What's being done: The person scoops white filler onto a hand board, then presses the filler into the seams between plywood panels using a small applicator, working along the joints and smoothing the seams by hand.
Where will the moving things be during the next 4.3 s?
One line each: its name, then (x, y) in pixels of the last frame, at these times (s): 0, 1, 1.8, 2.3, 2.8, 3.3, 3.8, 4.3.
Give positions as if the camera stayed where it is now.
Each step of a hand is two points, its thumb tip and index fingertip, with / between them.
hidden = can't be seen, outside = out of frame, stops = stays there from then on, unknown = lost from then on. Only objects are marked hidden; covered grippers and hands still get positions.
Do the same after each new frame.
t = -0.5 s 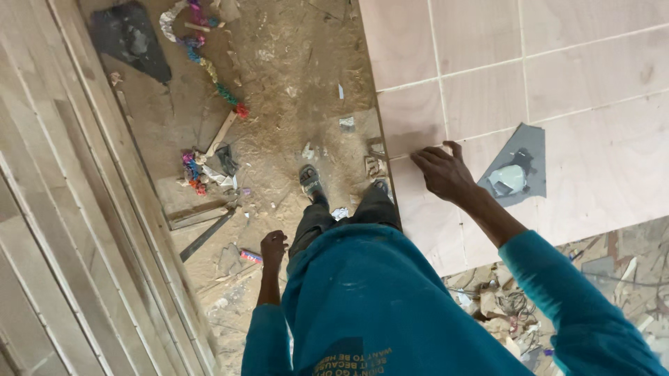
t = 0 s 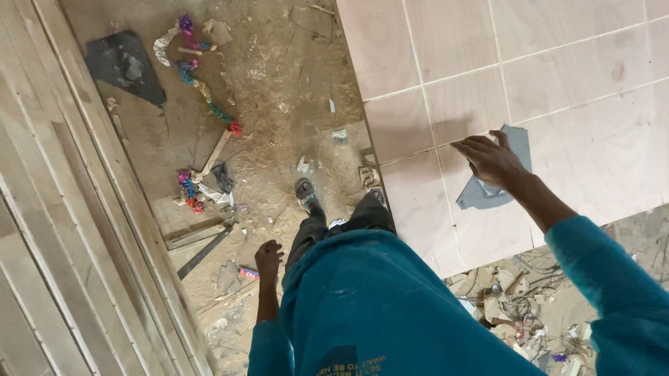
small dark filler applicator: (460, 147) (460, 144) (446, 152) (433, 146) (429, 154) (420, 151) (415, 188) (506, 226)
left hand: (276, 233)/(277, 230) (280, 254)/(281, 251) (280, 245)/(281, 242) (280, 250)/(282, 248) (280, 247)/(282, 244) (279, 257)/(283, 254) (278, 241)/(280, 240) (458, 196)/(450, 187)
right hand: (469, 158)/(451, 143) (473, 151)/(452, 139) (454, 157)/(439, 146) (443, 152)/(426, 143) (438, 158)/(422, 149) (433, 156)/(414, 148) (427, 196)/(411, 185) (492, 221)/(504, 218)

